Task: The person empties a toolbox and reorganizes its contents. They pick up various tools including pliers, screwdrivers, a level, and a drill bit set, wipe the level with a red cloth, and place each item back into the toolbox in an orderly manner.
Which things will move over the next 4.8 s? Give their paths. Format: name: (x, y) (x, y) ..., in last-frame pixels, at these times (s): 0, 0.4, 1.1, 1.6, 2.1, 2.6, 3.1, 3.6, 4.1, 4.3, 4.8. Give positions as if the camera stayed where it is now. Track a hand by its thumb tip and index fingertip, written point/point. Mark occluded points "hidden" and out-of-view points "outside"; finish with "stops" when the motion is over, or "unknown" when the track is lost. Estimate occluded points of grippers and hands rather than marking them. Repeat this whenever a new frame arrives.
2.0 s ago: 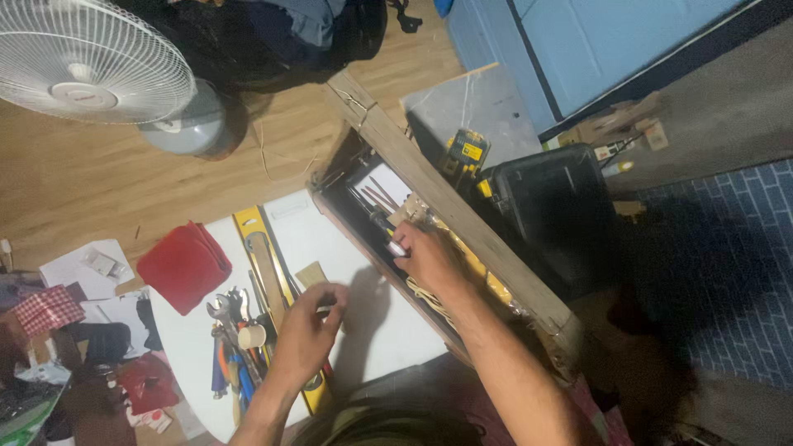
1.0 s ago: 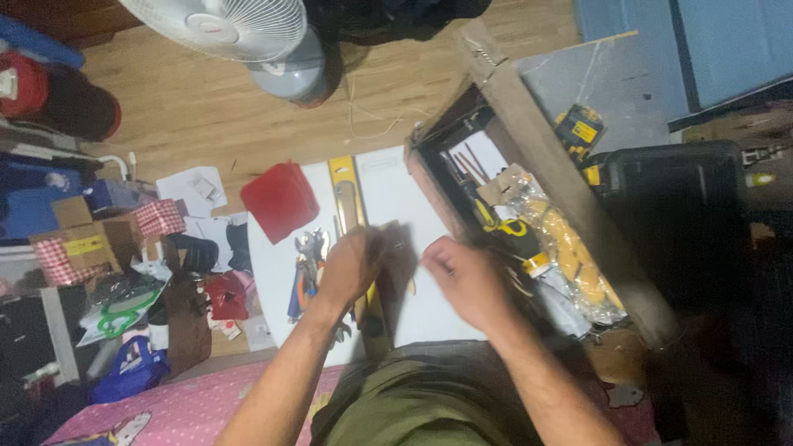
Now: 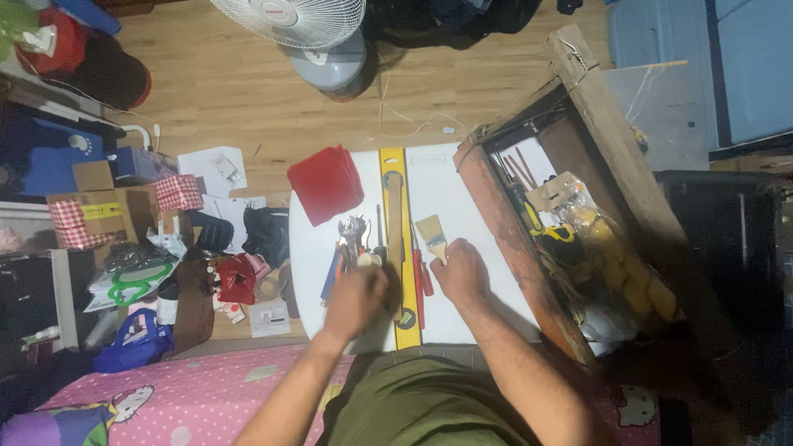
wide wooden-handled paintbrush: (435, 242) (440, 245) (414, 250) (415, 251) (528, 233) (585, 214) (561, 186) (547, 184) (542, 190) stops
small dark bottle with white cap: (369, 261) (369, 261) (369, 261) (386, 249) (406, 234) (507, 228) (543, 215) (538, 214) (553, 219) (567, 224) (574, 220)
left hand: (384, 281)/(383, 280) (407, 309)/(411, 297) (326, 274)/(323, 271) (359, 266)/(363, 252) (415, 250)/(410, 223) (523, 245)/(525, 208) (560, 234)/(556, 202) (559, 232)/(550, 200) (572, 236)/(568, 206) (584, 243)/(583, 212) (516, 245)/(515, 214)
right hand: (437, 260)/(451, 253) (439, 269)/(451, 269) (405, 278)/(412, 277) (410, 276)/(411, 272) (542, 271)/(535, 255) (598, 237)/(597, 212) (584, 218)/(582, 199) (569, 196)/(567, 196) (589, 221)/(586, 204) (579, 243)/(589, 215) (572, 225)/(582, 204)

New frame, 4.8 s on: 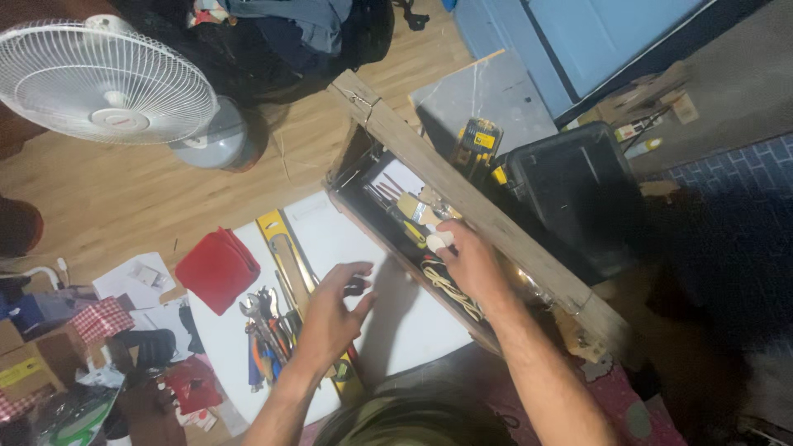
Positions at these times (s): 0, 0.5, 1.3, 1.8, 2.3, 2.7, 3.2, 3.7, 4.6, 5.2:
small dark bottle with white cap: (440, 243) (425, 253) (413, 236) (397, 226) stops
narrow wooden-handled paintbrush: hidden hidden hidden hidden hidden hidden hidden (264, 402) (288, 357) (299, 366)
large steel open-ended wrench: (266, 332) (266, 332) (266, 332) (266, 332) (266, 332) (266, 332) (266, 332) (266, 332) (263, 357) (277, 341)
left hand: (377, 295)/(369, 265) (308, 330)/(306, 312) (259, 347)/(255, 330) (266, 342)/(262, 327) (266, 340)/(261, 324) (232, 375)/(228, 366) (238, 390)/(225, 380) (264, 419)/(261, 412) (245, 380)/(237, 380) (272, 353)/(249, 351)
right hand: (435, 250)/(437, 228) (421, 256)/(419, 242) (406, 243)/(411, 229) (391, 230)/(385, 220) (397, 222)/(390, 217) (337, 302)/(336, 294) (280, 376)/(289, 369) (289, 394)/(296, 391) (283, 359)/(286, 356) (297, 369)/(299, 367)

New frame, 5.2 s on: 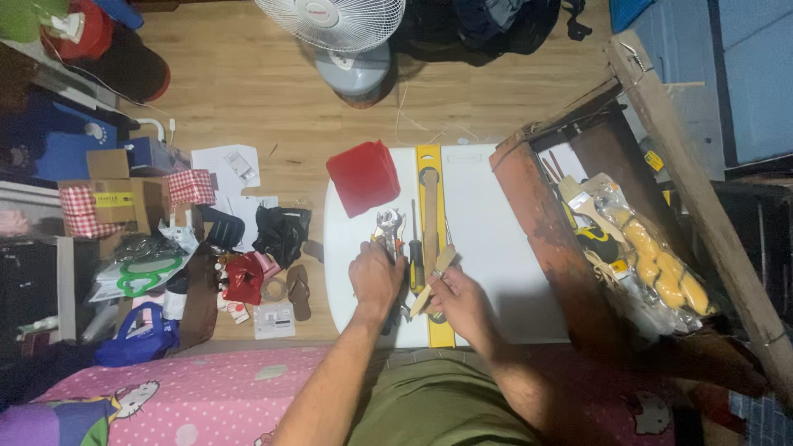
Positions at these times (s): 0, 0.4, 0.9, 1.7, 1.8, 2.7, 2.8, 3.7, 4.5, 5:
narrow wooden-handled paintbrush: (432, 280) (435, 282) (434, 287) (452, 281) (470, 273) (597, 193) (592, 193) (565, 185) (573, 178) (579, 184)
large steel open-ended wrench: (392, 254) (390, 255) (397, 253) (355, 264) (369, 251) (574, 184) (574, 183) (554, 193) (561, 184) (562, 184)
left hand: (403, 259)/(382, 249) (399, 253)/(385, 246) (390, 238)/(382, 245) (351, 250)/(354, 257) (367, 243)/(370, 250) (598, 191)/(591, 199) (597, 187)/(592, 196) (566, 219)/(562, 218) stops
right hand: (433, 281)/(429, 282) (433, 281)/(431, 284) (435, 283)/(430, 283) (455, 277)/(449, 279) (475, 271)/(465, 271) (607, 202)/(599, 197) (601, 202)/(596, 192) (571, 198)/(574, 187) (587, 182)/(587, 171) (590, 191)/(594, 182)

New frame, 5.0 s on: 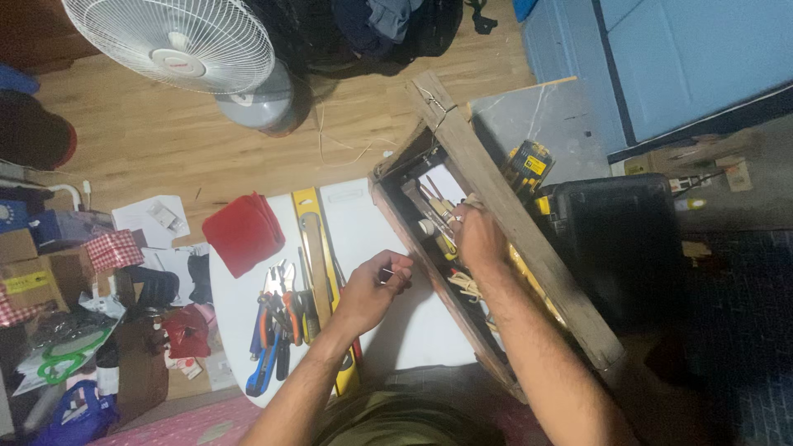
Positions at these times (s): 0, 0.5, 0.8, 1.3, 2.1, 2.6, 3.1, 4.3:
narrow wooden-handled paintbrush: (447, 214) (445, 211) (445, 214) (440, 235) (440, 235) (440, 235) hidden hidden
orange-handled pliers: (281, 306) (281, 306) (281, 306) (281, 306) (285, 323) (256, 316) (376, 319) (455, 230)
left hand: (406, 271)/(409, 267) (389, 280)/(391, 277) (316, 300)/(319, 293) (249, 348)/(241, 344) (253, 349)/(246, 344) (224, 350)/(222, 331) (300, 397)/(311, 360) (350, 322)/(341, 274)
right hand: (452, 224)/(456, 214) (453, 221)/(456, 211) (455, 225)/(455, 217) (323, 331)/(327, 320) (294, 361)/(304, 357) (281, 343)/(282, 334) (364, 361)/(353, 322) (450, 252)/(470, 222)

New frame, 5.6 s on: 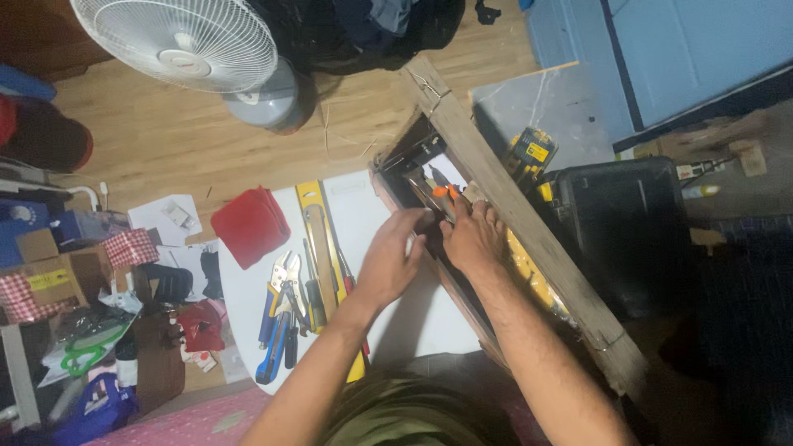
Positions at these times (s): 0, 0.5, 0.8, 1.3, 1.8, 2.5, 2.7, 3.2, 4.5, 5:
yellow and black screwdriver: (315, 295) (315, 295) (315, 295) (315, 295) (315, 295) (317, 298) (315, 296) (317, 298) (456, 231) (452, 228)
left hand: (420, 240)/(422, 212) (284, 284)/(281, 262) (243, 309)/(242, 292) (238, 321)/(241, 304) (265, 334)/(253, 322) (274, 329)/(262, 326) (274, 329)/(262, 327) (259, 326)/(249, 317) (384, 260)/(381, 242) (420, 242)/(416, 221)
right hand: (444, 228)/(462, 197) (425, 237)/(440, 211) (337, 293)/(343, 273) (305, 323)/(308, 310) (319, 331)/(325, 324) (288, 335)/(317, 317) (290, 326)/(316, 313) (291, 333)/(303, 326) (457, 242)/(471, 230) (452, 237)/(474, 223)

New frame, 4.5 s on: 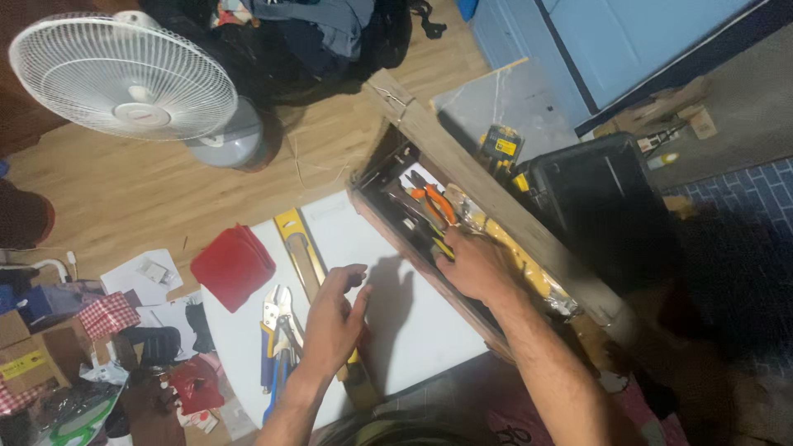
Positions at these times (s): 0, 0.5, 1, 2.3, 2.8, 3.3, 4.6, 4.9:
short red-handled screwdriver: (367, 328) (367, 328) (367, 328) hidden (365, 314) (367, 308) (374, 302) (381, 299)
small dark wrench: hidden hidden hidden (277, 345) (289, 337) stops
left hand: (367, 290)/(361, 271) (398, 266)/(391, 245) (295, 316)/(286, 300) (279, 361)/(264, 350) (327, 340)/(306, 328) (327, 337)/(308, 326) (330, 335)/(313, 323) (329, 337)/(314, 325)
right hand: (437, 257)/(450, 242) (432, 253)/(451, 235) (358, 299)/(370, 286) (330, 326)/(346, 324) (346, 328)/(359, 316) (351, 325)/(364, 320) (360, 328)/(368, 319) (363, 321)/(370, 315)

